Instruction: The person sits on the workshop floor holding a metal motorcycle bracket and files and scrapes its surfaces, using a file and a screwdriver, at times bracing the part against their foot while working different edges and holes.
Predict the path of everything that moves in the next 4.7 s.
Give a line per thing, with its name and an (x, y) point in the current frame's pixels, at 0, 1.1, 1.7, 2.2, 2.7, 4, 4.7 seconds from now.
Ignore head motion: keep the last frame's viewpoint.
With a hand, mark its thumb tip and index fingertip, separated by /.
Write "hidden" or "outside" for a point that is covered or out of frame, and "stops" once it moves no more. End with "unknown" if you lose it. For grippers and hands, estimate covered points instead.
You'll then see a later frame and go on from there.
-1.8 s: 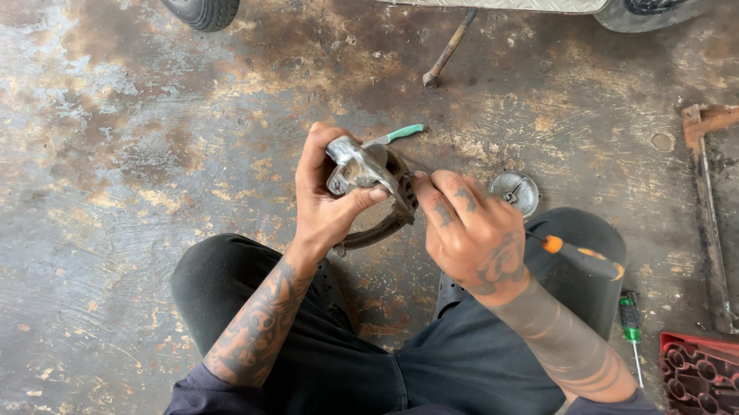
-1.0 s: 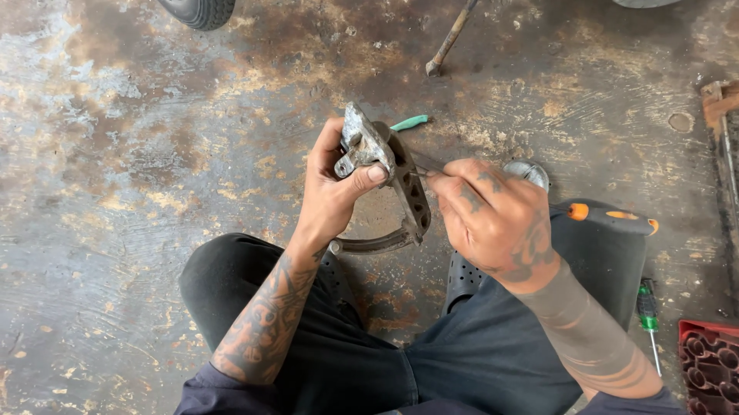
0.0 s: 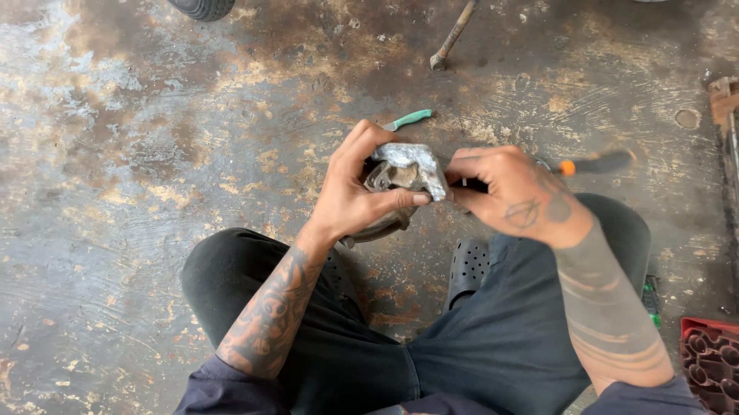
grey metal motorcycle bracket: (398, 179) (382, 166) (378, 155) (375, 153) (377, 151) (377, 162) (384, 165)
orange and black screwdriver: (563, 168) (544, 178) (546, 181) (535, 181) (535, 180) (558, 171) (556, 200)
left hand: (431, 201)/(406, 146) (410, 181)/(378, 132) (401, 163)/(365, 122) (397, 164)/(366, 124) (397, 162)/(366, 120) (400, 174)/(371, 123) (400, 175)/(372, 124)
right hand: (446, 180)/(439, 194) (434, 167)/(418, 180) (419, 160)/(413, 168) (424, 161)/(415, 166) (420, 158)/(414, 166) (416, 168)/(414, 175) (429, 173)/(421, 177)

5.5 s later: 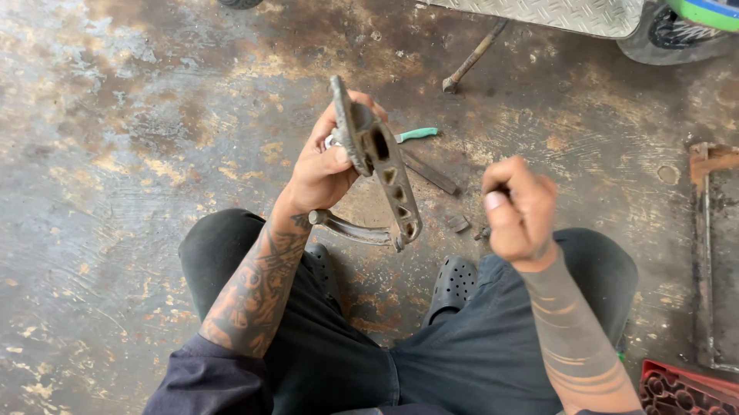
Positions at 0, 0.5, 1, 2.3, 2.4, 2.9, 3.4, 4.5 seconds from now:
grey metal motorcycle bracket: (383, 171) (396, 169) (390, 185) (319, 129) (303, 146) (319, 166) (351, 187) (333, 180)
orange and black screwdriver: (493, 202) (453, 193) (467, 222) (737, 225) (667, 231) (399, 253) hidden (399, 202)
left hand: (345, 155)/(366, 110) (396, 151)/(389, 120) (405, 175)/(391, 150) (284, 116)/(274, 51) (236, 111)/(250, 69) (263, 159)/(273, 137) (293, 239)/(314, 194) (333, 188)/(341, 205)
right hand: (492, 190)/(481, 193) (382, 242)/(407, 236) (373, 240)/(397, 237) outside outside (381, 224)/(372, 199) (399, 191)/(403, 180) (396, 180)/(406, 169)

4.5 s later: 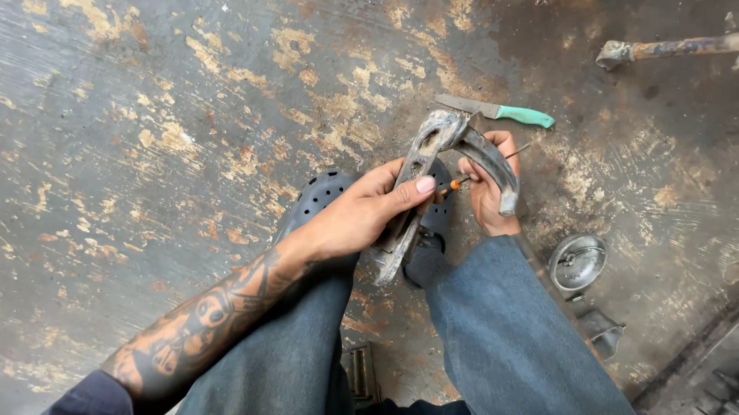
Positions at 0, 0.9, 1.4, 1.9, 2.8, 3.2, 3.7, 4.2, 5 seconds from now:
grey metal motorcycle bracket: (425, 161) (417, 147) (411, 144) (413, 149) (397, 131) (404, 144) (412, 155) (427, 167) (399, 126)
orange and black screwdriver: (458, 182) (519, 220) (578, 257) (595, 253) hidden hidden hidden (643, 208) (443, 244)
left hand: (427, 182)/(420, 203) (422, 181)/(420, 146) (421, 176)/(408, 153) (425, 178)/(402, 160) (406, 150)/(399, 157) (410, 173)/(407, 166) (418, 178)/(408, 172) (433, 188)/(411, 186) (406, 140)/(401, 141)
right hand: (470, 155)/(486, 140) (491, 196)/(471, 161) (478, 207)/(438, 171) (485, 210)/(438, 170) (440, 181)/(423, 144) (458, 195)/(427, 164) (471, 202)/(435, 167) (500, 203)/(448, 183) (425, 170)/(412, 155)

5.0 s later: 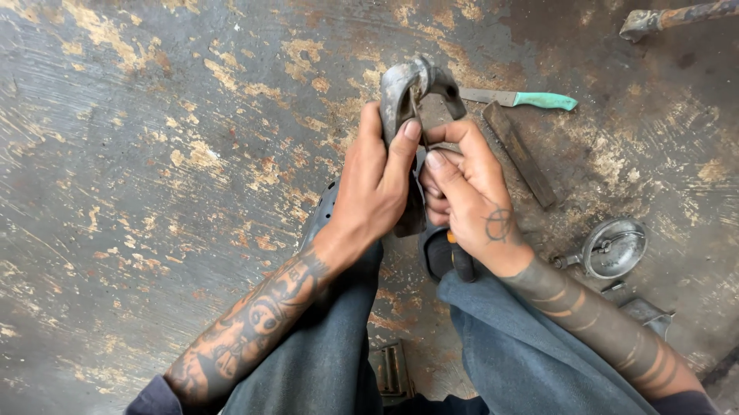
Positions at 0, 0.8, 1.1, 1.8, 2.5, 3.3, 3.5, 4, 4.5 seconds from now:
grey metal motorcycle bracket: (404, 106) (411, 114) (410, 111) (405, 116) (407, 131) (408, 164) (405, 164) (405, 164) (406, 171)
orange and black screwdriver: (451, 236) (608, 268) (602, 259) (591, 240) (572, 223) (581, 197) (576, 201) (568, 194) (567, 151)
left hand: (411, 126)/(409, 121) (422, 155)/(414, 113) (424, 145)/(411, 124) (414, 156)/(403, 120) (417, 159)/(402, 144) (419, 179)/(415, 179) (417, 179)/(409, 178) (414, 182)/(399, 180) (408, 192)/(392, 188)
right hand: (436, 153)/(423, 132) (478, 182)/(456, 148) (460, 155)/(446, 128) (474, 175)/(451, 138) (477, 162)/(462, 130) (482, 175)/(453, 127) (486, 175)/(454, 124) (469, 174)/(444, 131) (474, 160)/(449, 144)

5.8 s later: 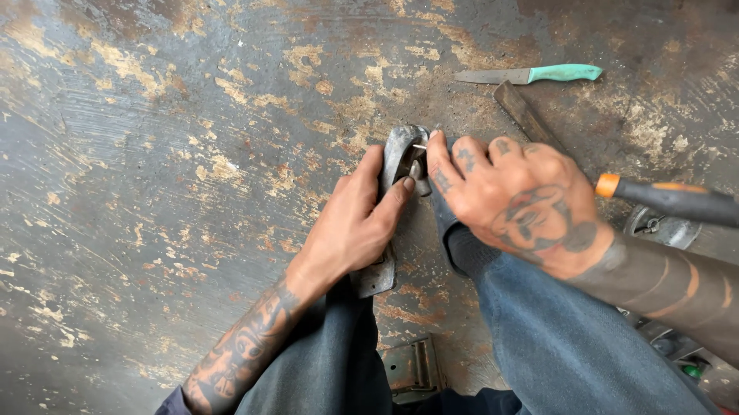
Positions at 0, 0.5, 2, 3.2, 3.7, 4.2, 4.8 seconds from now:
grey metal motorcycle bracket: (397, 164) (395, 168) (392, 192) (385, 238) (393, 243) (400, 183) (401, 183)
orange and black screwdriver: (604, 184) (590, 186) (611, 170) (589, 167) (587, 151) (609, 186) (607, 175)
left hand: (406, 184)/(394, 185) (399, 195)/(386, 184) (399, 204)/(414, 180) (401, 223)/(423, 213) (411, 232)/(419, 236) (404, 204)/(408, 174) (404, 204)/(405, 178)
right hand: (465, 153)/(444, 119) (464, 182)/(431, 156) (482, 182)/(429, 162) (462, 197)/(439, 185) (473, 216)/(447, 200) (478, 169)/(460, 153) (466, 174)/(449, 162)

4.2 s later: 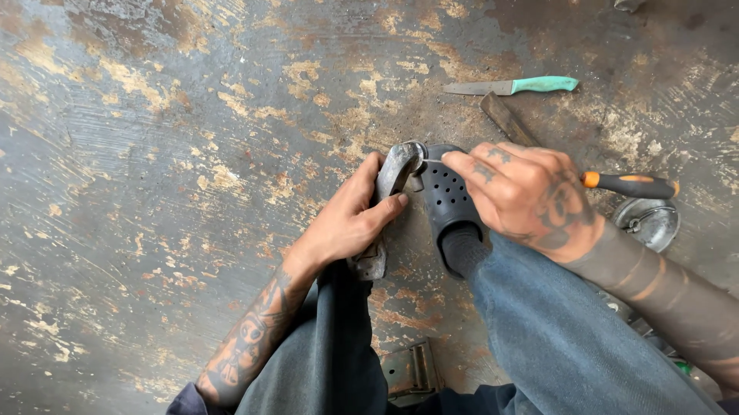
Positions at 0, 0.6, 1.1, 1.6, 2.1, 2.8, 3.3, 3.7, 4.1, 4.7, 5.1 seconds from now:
grey metal motorcycle bracket: (393, 182) (394, 182) (389, 184) (383, 134) (330, 107) (349, 123) (369, 174) (387, 187) (398, 172) (439, 156) (444, 173)
orange and black screwdriver: (589, 180) (587, 169) (594, 161) (524, 166) (542, 188) (543, 186) (523, 193) (510, 196) (494, 191) (511, 205) (531, 204)
left hand: (397, 202)/(400, 174) (397, 202)/(397, 177) (394, 201)/(405, 169) (382, 167)/(384, 145) (354, 118)/(352, 105) (357, 139)/(365, 114) (360, 181)/(392, 150) (358, 206)/(402, 170) (376, 192)/(386, 149) (442, 263)/(422, 250) (449, 273)/(424, 263)
right hand: (466, 167)/(449, 152) (456, 172)/(439, 160) (461, 160)/(441, 150) (491, 131)/(477, 115) (509, 143)/(502, 131) (530, 136)/(534, 128) (509, 166)/(504, 171) (506, 161)/(470, 143) (483, 158)/(462, 175) (519, 155)/(493, 176) (520, 166)/(506, 179)

